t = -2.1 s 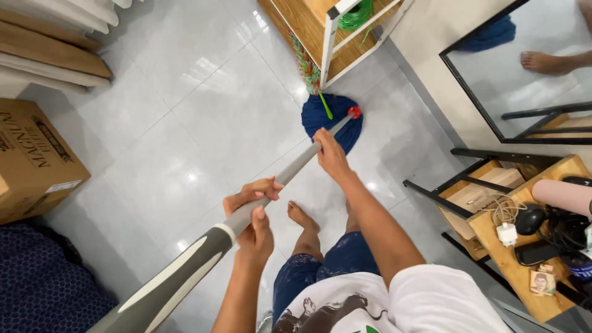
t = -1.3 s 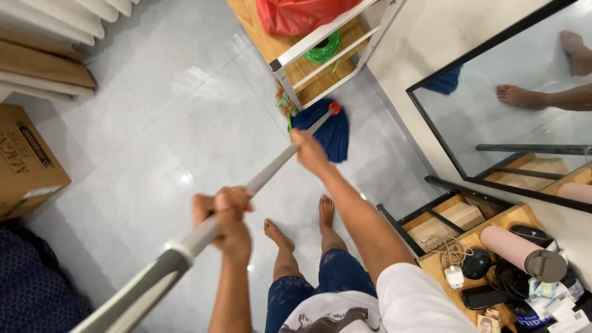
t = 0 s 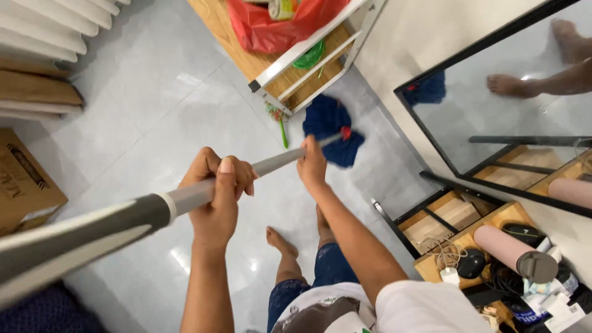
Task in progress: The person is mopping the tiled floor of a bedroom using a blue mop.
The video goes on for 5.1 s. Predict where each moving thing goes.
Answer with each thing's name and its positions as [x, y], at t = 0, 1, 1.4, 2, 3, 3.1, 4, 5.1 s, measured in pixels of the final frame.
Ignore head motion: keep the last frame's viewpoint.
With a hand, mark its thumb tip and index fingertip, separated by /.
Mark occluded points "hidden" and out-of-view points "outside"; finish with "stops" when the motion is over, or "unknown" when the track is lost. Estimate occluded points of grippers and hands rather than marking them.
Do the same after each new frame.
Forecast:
blue mop with gray handle: [282, 159] [348, 146] [342, 127] [365, 177] [391, 196] [381, 186] [368, 214] [320, 284]
left hand: [226, 159]/[221, 183] [343, 131]/[328, 148] [337, 128]/[313, 149] [362, 166]/[343, 178] [420, 196]/[396, 202] [414, 187]/[388, 195] [367, 220]/[347, 228] [307, 331]/outside
right hand: [303, 154]/[304, 146] [358, 147]/[361, 141] [343, 124]/[347, 117] [373, 177]/[379, 172] [388, 191]/[393, 190] [377, 182]/[383, 179] [378, 205]/[382, 205] [326, 256]/[330, 254]

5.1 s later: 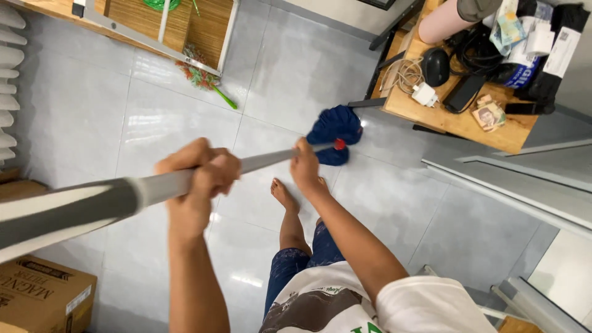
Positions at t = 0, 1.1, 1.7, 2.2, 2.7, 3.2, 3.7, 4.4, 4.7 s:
blue mop with gray handle: [273, 158] [258, 158] [281, 202] [233, 251] [248, 284] outside outside outside outside
left hand: [213, 163]/[203, 185] [183, 179]/[175, 209] [240, 233]/[234, 257] [192, 329]/outside outside outside outside outside outside
right hand: [297, 152]/[296, 146] [277, 147]/[279, 141] [303, 181]/[303, 175] [248, 208]/[252, 205] [276, 232]/[276, 232] [200, 275]/[207, 271] [267, 276]/[271, 274] [218, 311]/[214, 308] [260, 309]/[261, 304]

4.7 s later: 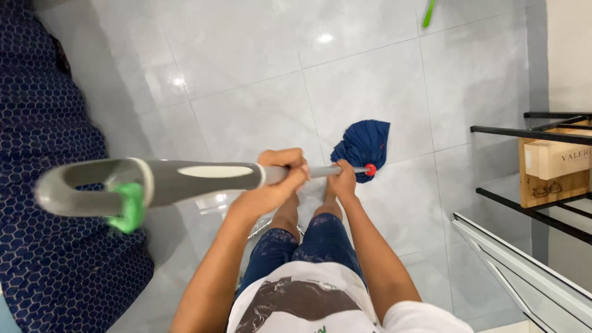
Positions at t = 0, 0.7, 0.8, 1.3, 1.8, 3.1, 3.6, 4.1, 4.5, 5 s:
blue mop with gray handle: [321, 171] [299, 66] [326, 56] [421, 99] outside outside [477, 135] [415, 131] [445, 205] [399, 238]
left hand: [306, 171]/[290, 179] [297, 56]/[276, 80] [332, 39]/[309, 63] [485, 38]/[476, 51] outside outside [550, 101]/[540, 107] [482, 131]/[464, 159] [513, 229]/[494, 238] [447, 295]/[437, 315]
right hand: [330, 166]/[335, 164] [299, 56]/[304, 56] [324, 51]/[329, 51] [399, 121]/[400, 122] [427, 6]/[425, 11] [465, 1]/[466, 5] [446, 148]/[447, 151] [388, 125]/[389, 124] [420, 190]/[427, 184] [380, 209]/[381, 206]

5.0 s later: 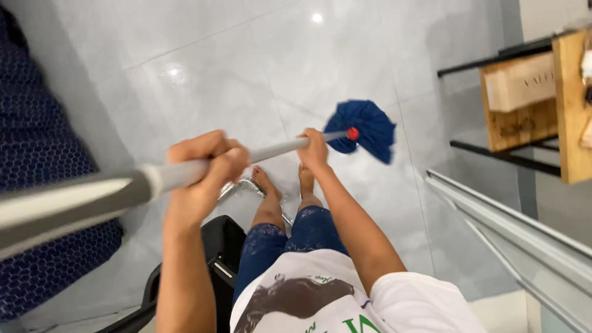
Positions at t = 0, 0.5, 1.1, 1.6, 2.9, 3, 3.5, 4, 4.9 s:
blue mop with gray handle: [279, 149] [284, 106] [341, 157] [178, 164] [0, 212] outside outside outside outside
left hand: [235, 153]/[218, 175] [248, 126]/[230, 146] [329, 153]/[313, 162] [80, 203]/[87, 223] outside outside outside outside outside
right hand: [301, 143]/[301, 139] [304, 88]/[307, 86] [350, 150]/[353, 156] [213, 140]/[216, 138] [83, 184]/[87, 179] [66, 186]/[69, 181] [40, 206]/[38, 201] [49, 254]/[47, 249] outside

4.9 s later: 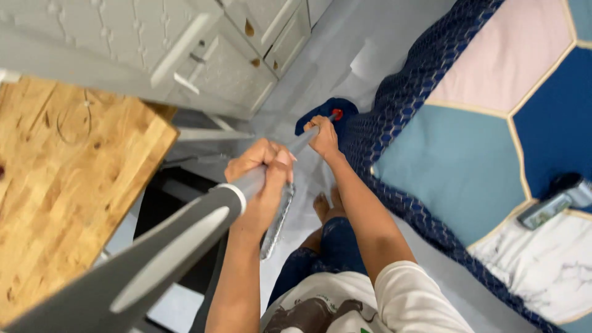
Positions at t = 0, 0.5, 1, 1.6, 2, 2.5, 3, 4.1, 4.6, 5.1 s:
blue mop with gray handle: [301, 142] [345, 6] outside outside outside outside outside outside outside outside
left hand: [285, 152]/[274, 175] outside outside outside outside outside outside outside outside outside
right hand: [307, 125]/[313, 129] [355, 30]/[363, 6] outside outside outside outside outside outside outside outside/[348, 6]

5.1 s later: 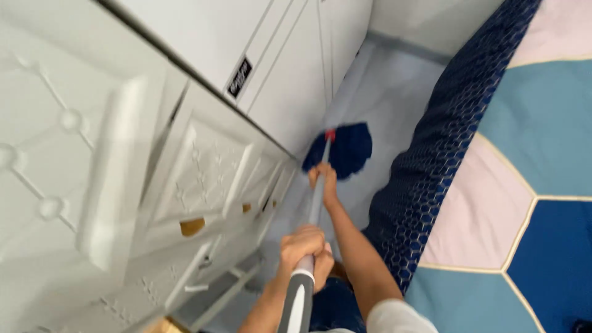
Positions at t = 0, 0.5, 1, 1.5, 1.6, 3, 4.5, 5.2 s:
blue mop with gray handle: [316, 202] [263, 273] [283, 264] [300, 223] [303, 212] outside outside outside
left hand: [326, 247]/[307, 256] [252, 319]/[245, 332] outside [301, 282]/[285, 301] [305, 267]/[290, 286] outside outside outside
right hand: [323, 164]/[322, 176] [267, 241]/[273, 246] [283, 223]/[292, 228] [298, 188]/[307, 195] [301, 179]/[310, 186] [248, 303]/[255, 306] [305, 306]/[310, 308] outside

